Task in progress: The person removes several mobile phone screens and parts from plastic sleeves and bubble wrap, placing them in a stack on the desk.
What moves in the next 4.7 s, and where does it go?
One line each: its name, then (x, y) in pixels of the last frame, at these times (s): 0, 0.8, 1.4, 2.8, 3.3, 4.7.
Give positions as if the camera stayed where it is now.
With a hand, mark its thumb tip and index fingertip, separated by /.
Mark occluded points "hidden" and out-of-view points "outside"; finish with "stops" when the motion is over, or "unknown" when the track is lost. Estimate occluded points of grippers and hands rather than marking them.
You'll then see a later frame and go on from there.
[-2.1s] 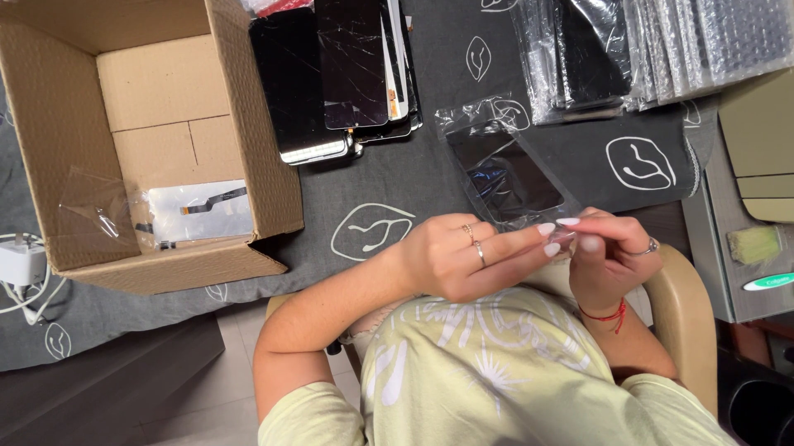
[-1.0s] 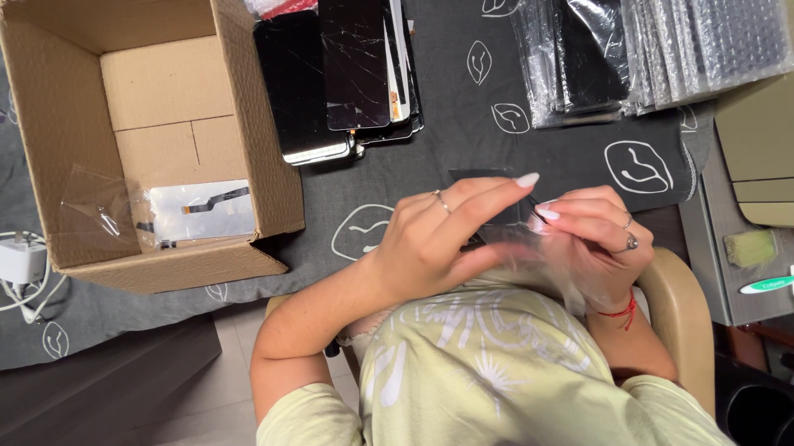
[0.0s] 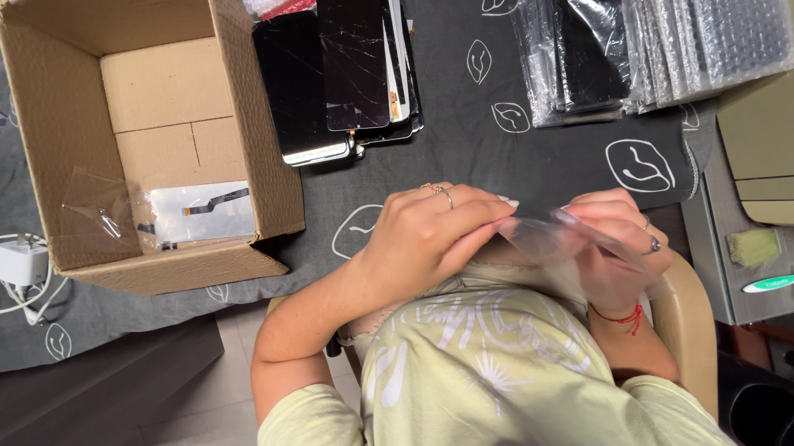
black phone screen in clear sleeve: (527, 225) (539, 228) (494, 239) (465, 186) (477, 173) (484, 57)
left hand: (495, 221)/(507, 220) (500, 220)/(507, 213) (495, 205)/(496, 194) (432, 133)/(456, 143) (464, 173)/(465, 139) (466, 76)/(475, 79)
right hand: (570, 226)/(569, 226) (578, 235)/(585, 237) (545, 209)/(559, 208) (505, 177)/(521, 139) (505, 178)/(525, 163) (574, 134)/(584, 133)

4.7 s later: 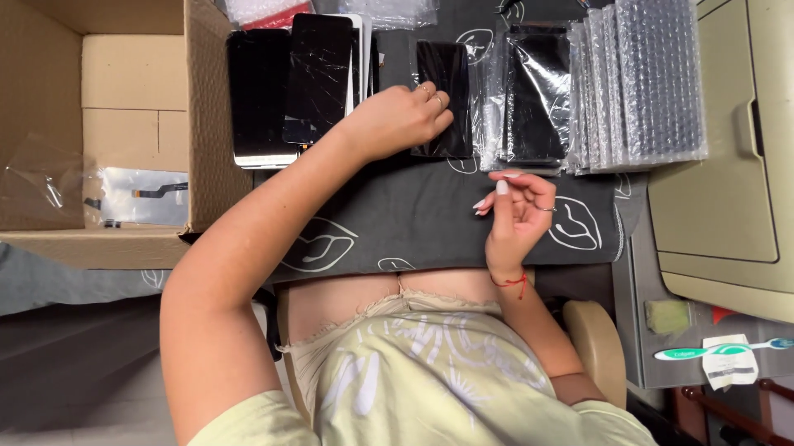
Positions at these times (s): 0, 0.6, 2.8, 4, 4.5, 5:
black phone screen in clear sleeve: (443, 99) (431, 97) (294, 80) stops
clear plastic sleeve: hidden hidden outside (341, 46) (238, 22) (244, 37)
left hand: (422, 113)/(430, 117) (440, 149)/(455, 125) (381, 152)/(379, 127) (326, 100)/(304, 71) (256, 69)/(242, 45) (246, 63)/(239, 41)
right hand: (505, 183)/(513, 185) (505, 183)/(503, 181) outside unknown

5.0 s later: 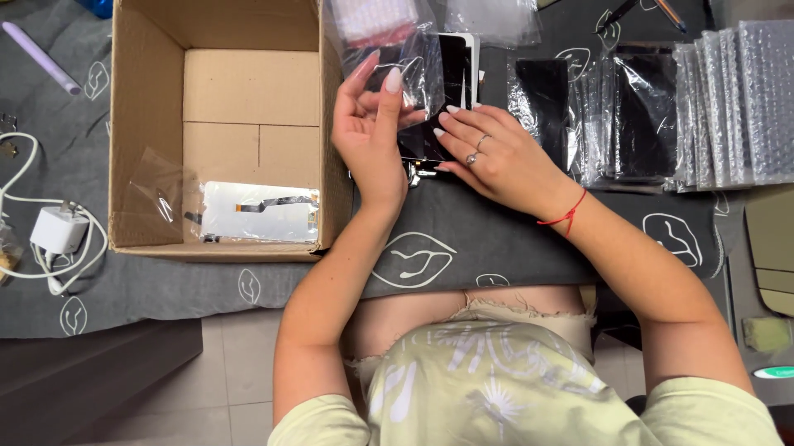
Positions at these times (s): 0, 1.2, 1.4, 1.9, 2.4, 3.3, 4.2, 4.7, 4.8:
cracked black phone screen: (434, 97) (572, 117) (579, 125) (518, 201) (514, 197) (525, 166) (507, 162) (518, 159) (520, 163)
clear plastic sleeve: (387, 56) (411, 69) (421, 82) (423, 86) (427, 88) (434, 81) (506, 123) (521, 144) (522, 149)
left hand: (392, 82)/(374, 59) (432, 97)/(401, 81) (443, 102)/(413, 89) (447, 105)/(419, 93) (452, 107)/(424, 94) (475, 129)/(450, 105) (513, 170)/(492, 135) (518, 209)/(511, 172) (519, 211)/(514, 175)
right hand: (441, 165)/(439, 135) (680, 167)/(641, 149) (611, 180)/(653, 161) (566, 221)/(573, 199) (559, 214)/(564, 190) (563, 194)/(572, 170) (515, 235)/(543, 183) (514, 219)/(543, 187) (510, 227)/(537, 191)

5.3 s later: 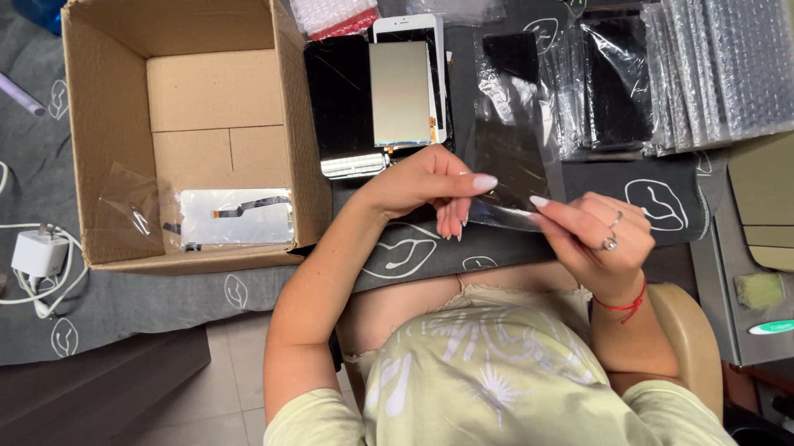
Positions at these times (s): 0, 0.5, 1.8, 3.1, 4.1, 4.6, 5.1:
cracked black phone screen: (511, 167) (533, 202) (485, 193) (480, 192) (511, 162) (519, 138) (515, 84)
clear plastic sleeve: (514, 151) (540, 202) (494, 178) (482, 192) (514, 162) (522, 138) (519, 84)
left hand: (489, 184)/(468, 218) (476, 211)/(494, 142) (474, 147)/(485, 136) (477, 159)/(478, 119) (502, 180)/(515, 174) (501, 173)/(506, 166) (465, 144)/(474, 145)
right hand: (541, 207)/(539, 208) (581, 197)/(608, 210) (547, 167)/(544, 156) (505, 189)/(513, 180) (598, 145)/(549, 160) (550, 152)/(555, 130) (540, 82)/(546, 64)

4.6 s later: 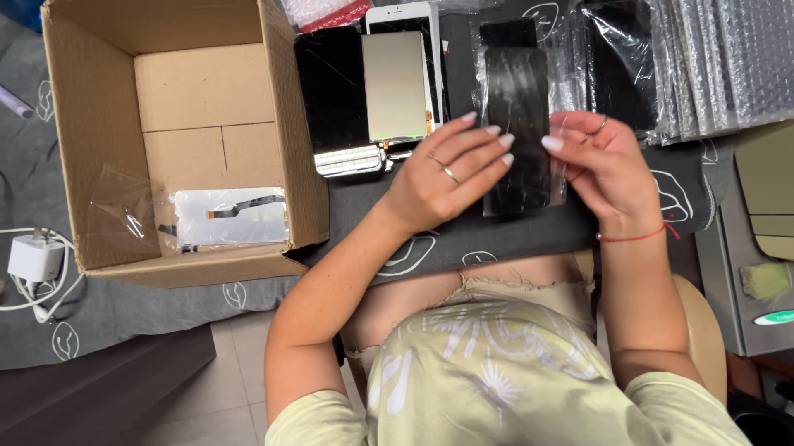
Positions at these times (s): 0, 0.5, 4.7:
cracked black phone screen: (517, 130) (509, 75) (456, 88)
clear plastic sleeve: (521, 130) (513, 75) (456, 88)
left hand: (499, 168)/(504, 161) (461, 138)/(471, 139) (445, 105)/(422, 63)
right hand: (550, 144)/(555, 120) (540, 70)/(546, 52) outside/(442, 0)

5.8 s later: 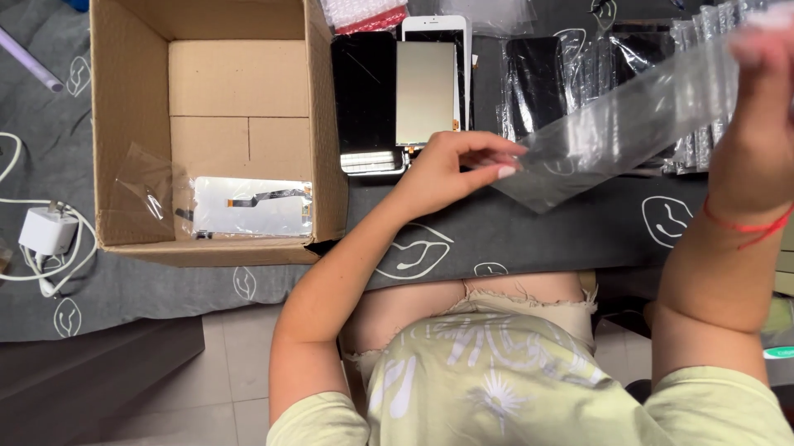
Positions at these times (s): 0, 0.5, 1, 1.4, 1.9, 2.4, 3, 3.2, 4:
clear plastic sleeve: (620, 124) (507, 78) (382, 48) (368, 46) (370, 45) (379, 36) (388, 47) stops
grey LCD panel: (426, 92) (426, 92) (426, 92) (426, 92) (436, 100) (438, 97) (439, 106) stops
left hand: (509, 172)/(526, 152) (489, 125)/(490, 118) (400, 72)/(401, 74) (378, 66)/(381, 76) (376, 66)/(378, 76) (399, 66)/(396, 75) stops

